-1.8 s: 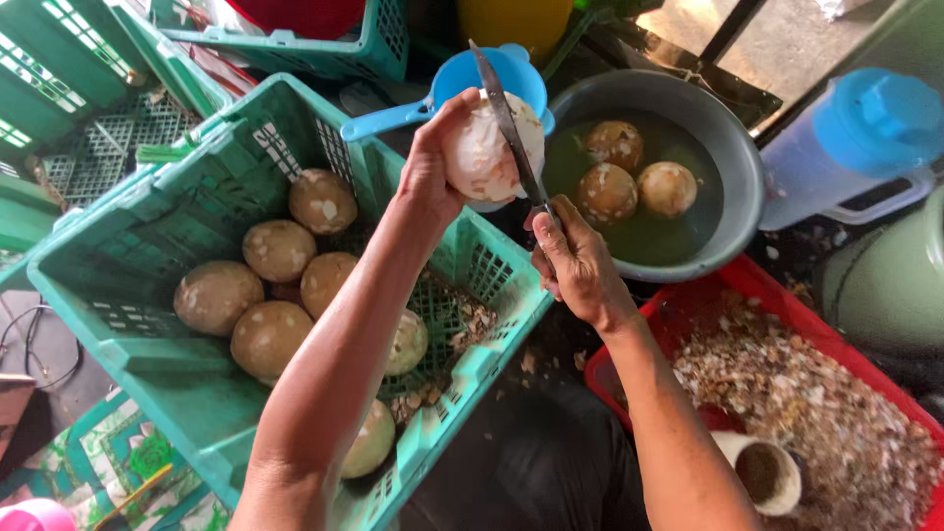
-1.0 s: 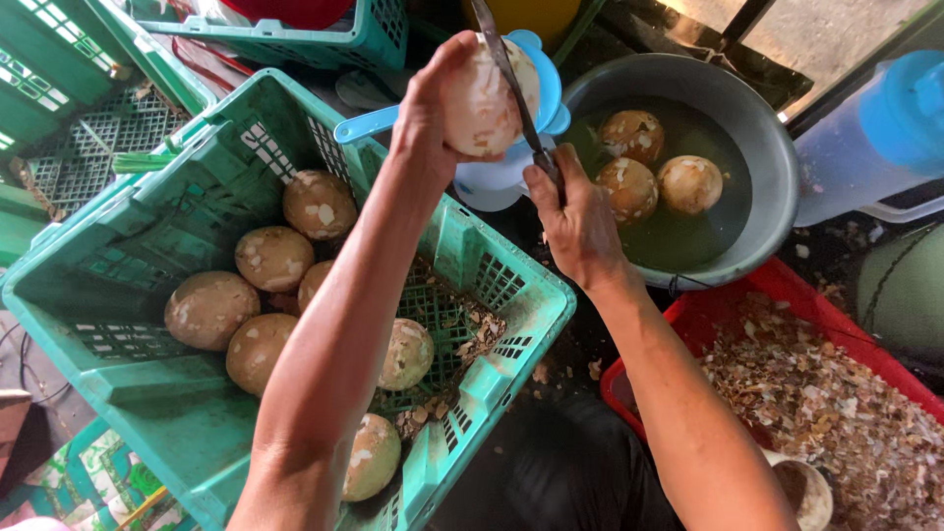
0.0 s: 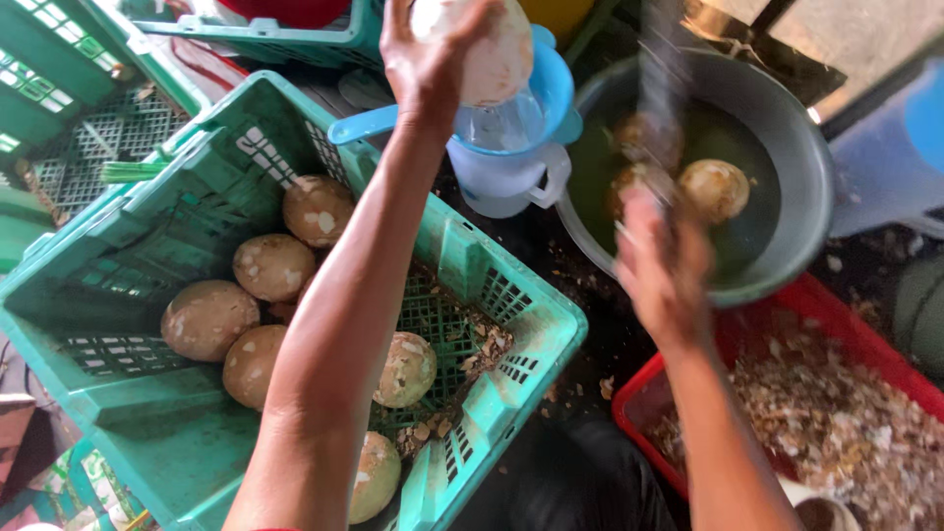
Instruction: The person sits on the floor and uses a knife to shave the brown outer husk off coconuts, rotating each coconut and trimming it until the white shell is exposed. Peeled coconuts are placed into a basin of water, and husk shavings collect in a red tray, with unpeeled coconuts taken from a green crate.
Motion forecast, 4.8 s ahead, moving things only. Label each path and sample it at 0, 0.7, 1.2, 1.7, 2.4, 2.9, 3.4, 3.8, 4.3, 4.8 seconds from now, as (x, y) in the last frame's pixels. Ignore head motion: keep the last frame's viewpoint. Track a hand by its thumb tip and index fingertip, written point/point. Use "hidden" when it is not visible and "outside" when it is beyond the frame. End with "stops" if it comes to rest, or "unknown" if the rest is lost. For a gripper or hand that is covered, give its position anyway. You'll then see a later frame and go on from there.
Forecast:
white peeled coconut: (479, 47) outside outside (917, 506) (788, 469) (798, 474) outside outside outside (813, 502)
large wide-bladed knife: (659, 125) (788, 428) (777, 432) outside outside outside outside outside (785, 530) outside
left hand: (486, 13)/outside (533, 10)/outside (585, 29)/outside (812, 398)/(842, 398) (725, 398)/(744, 393) (751, 412)/(741, 409) (887, 500)/(905, 428) outside (869, 524)/(868, 419) (735, 448)/(731, 394)
right hand: (646, 210)/(634, 201) (736, 413)/(730, 403) (750, 461)/(749, 444) outside outside outside outside outside (688, 530)/(697, 526) outside

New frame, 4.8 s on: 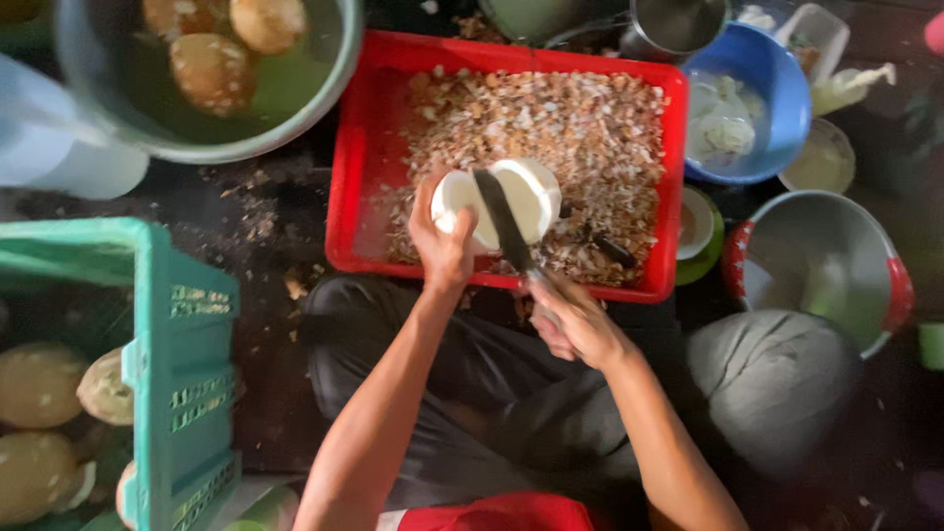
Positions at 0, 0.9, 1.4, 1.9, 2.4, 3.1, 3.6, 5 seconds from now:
white peeled coconut: (497, 204) (504, 212) (532, 205) (511, 231) (506, 248) (543, 208) (771, 96) (719, 118)
large wide-bladed knife: (512, 239) (569, 188) stops
brown coconut with white chips: (212, 72) (212, 72) (212, 72) (212, 72) (212, 72) (212, 72) (221, 68) (506, 214)
left hand: (473, 209)/(453, 171) (479, 235)/(462, 183) (426, 208)/(418, 190) (493, 198)/(493, 177) (497, 241)/(497, 206) (511, 164)/(500, 136) (290, 80)/(175, 29) (512, 248)/(508, 177)
right hand: (546, 285)/(532, 299) (509, 237)/(517, 184) (602, 200)/(637, 169) (517, 212)/(528, 167) (518, 238)/(509, 201) (597, 189)/(561, 164) (810, 82)/(789, 67) (561, 206)/(560, 180)

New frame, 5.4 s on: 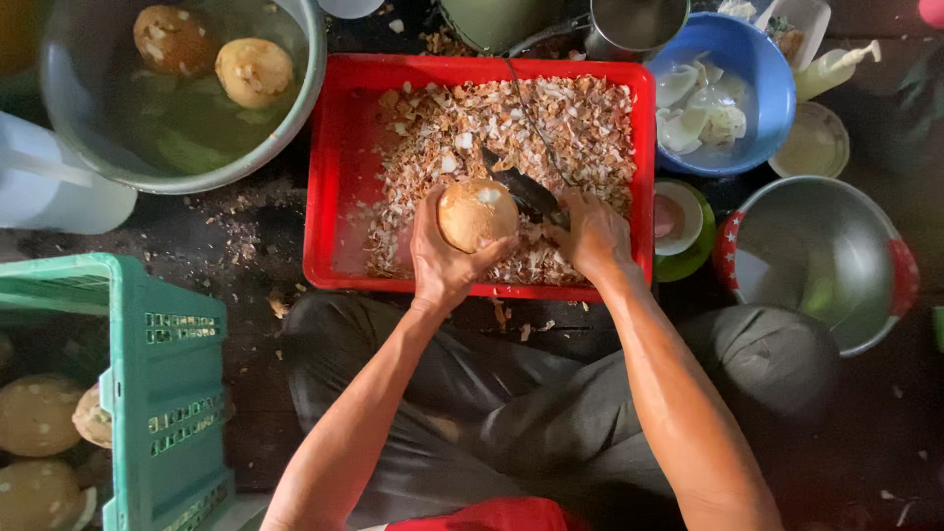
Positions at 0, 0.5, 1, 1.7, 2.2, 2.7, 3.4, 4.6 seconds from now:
large wide-bladed knife: (543, 202) (525, 185) (486, 232) (458, 235) (440, 229) (453, 230) (470, 220) (500, 168)
brown coconut with white chips: (478, 215) (477, 218) (476, 217) (473, 223) (467, 228) (470, 225) (460, 232) (458, 232)
left hand: (505, 242)/(441, 188) (511, 253)/(460, 181) (502, 250)/(467, 180) (509, 256)/(467, 194) (505, 264)/(463, 194) (504, 258)/(465, 194) (505, 262)/(461, 194) (501, 264)/(456, 198)
right hand: (552, 227)/(564, 196) (575, 222)/(579, 218) (545, 243)/(561, 230) (533, 249)/(547, 243) (534, 245)/(546, 238) (540, 243)/(558, 238) (545, 246)/(559, 245) (586, 190)/(603, 190)

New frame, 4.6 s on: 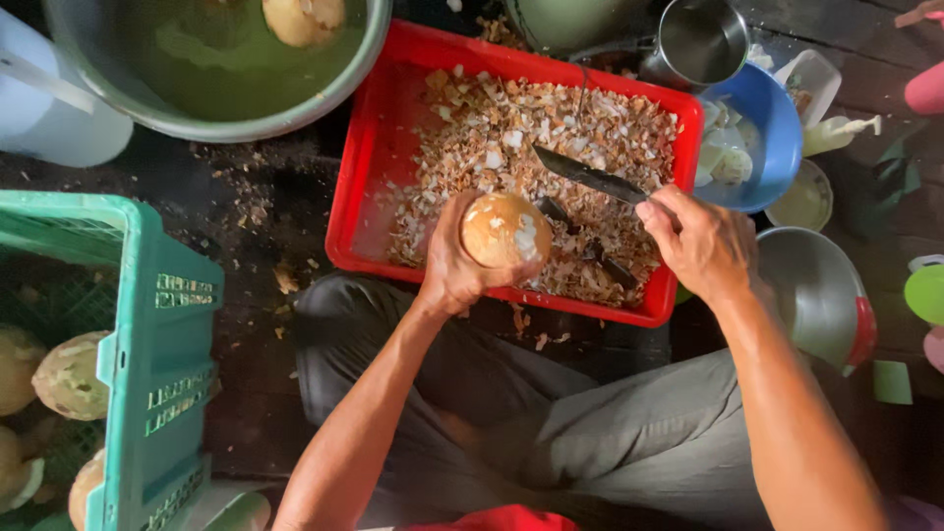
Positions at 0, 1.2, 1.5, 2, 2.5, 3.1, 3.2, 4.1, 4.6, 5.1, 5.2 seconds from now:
large wide-bladed knife: (608, 183) (526, 222) (535, 228) (593, 190) (595, 181) (596, 185) (572, 197) (558, 188) (553, 195) (561, 202) (529, 224)
left hand: (527, 269)/(485, 193) (532, 261)/(468, 188) (529, 261)/(478, 193) (521, 265)/(475, 183) (529, 268)/(482, 179) (526, 264)/(469, 171) (531, 276)/(452, 173) (514, 274)/(447, 180) (522, 277)/(468, 179) stops
right hand: (623, 209)/(638, 212) (568, 238)/(582, 236) (578, 245)/(589, 246) (605, 221)/(616, 225) (603, 211)/(614, 214) (613, 220)/(623, 233) (605, 227)/(611, 236) (585, 226)/(583, 245) (578, 230)/(577, 242) (572, 240)/(579, 251) (564, 250)/(569, 255)

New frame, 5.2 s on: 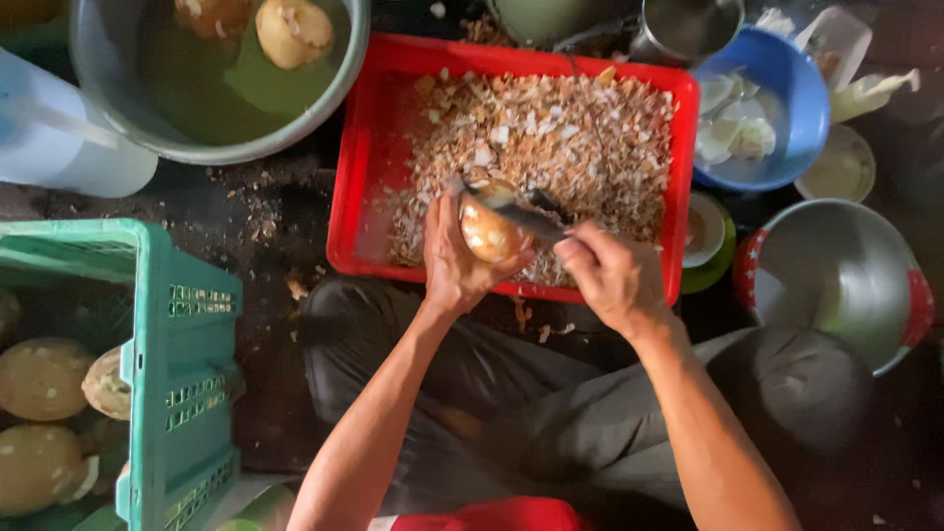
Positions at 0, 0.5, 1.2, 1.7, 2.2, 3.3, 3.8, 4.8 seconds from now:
large wide-bladed knife: (528, 218) (596, 145) (566, 167) (515, 226) (515, 227) (614, 167) stops
small dark paring knife: (550, 205) (550, 205) (550, 205) (550, 205) (550, 205) (574, 217) (557, 199) (454, 216)
left hand: (528, 255)/(459, 181) (510, 281)/(481, 185) (517, 266)/(463, 178) (526, 274)/(459, 180) (522, 263)/(466, 184) (512, 267)/(464, 179) (520, 261)/(467, 170) (517, 252)/(479, 182)
right hand: (565, 241)/(573, 246) (619, 176)/(629, 186) (590, 201)/(592, 216) (550, 244)/(567, 238) (577, 233)/(583, 235) (615, 237)/(612, 216) (578, 228)/(578, 202) (487, 213)/(492, 203)

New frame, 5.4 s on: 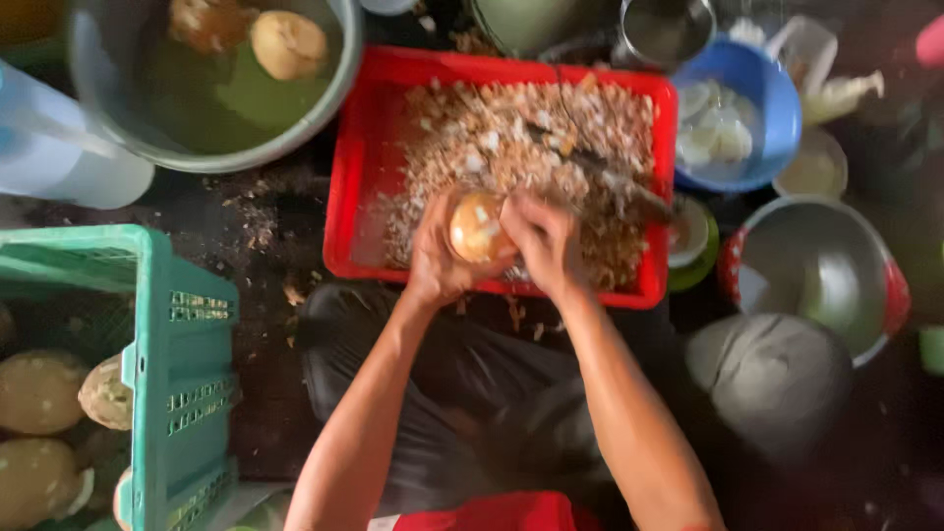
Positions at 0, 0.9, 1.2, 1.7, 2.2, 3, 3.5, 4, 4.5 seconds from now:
small dark paring knife: (516, 214) (496, 212) (473, 216) (504, 209) (510, 214) (520, 221) (522, 222) (520, 210) (518, 199)
left hand: (511, 252)/(474, 191) (512, 255)/(465, 185) (513, 244)/(464, 197) (521, 255)/(463, 208) (517, 232)/(479, 182) (450, 216)/(464, 186) (506, 257)/(460, 188) (497, 275)/(479, 189) (508, 271)/(483, 196)
right hand: (508, 203)/(506, 202) (494, 215)/(493, 209) (505, 216)/(505, 209) (522, 215)/(522, 209) (509, 211)/(507, 203) (514, 210)/(509, 207) (517, 207)/(516, 200) (497, 198)/(492, 190) (524, 210)/(519, 204)

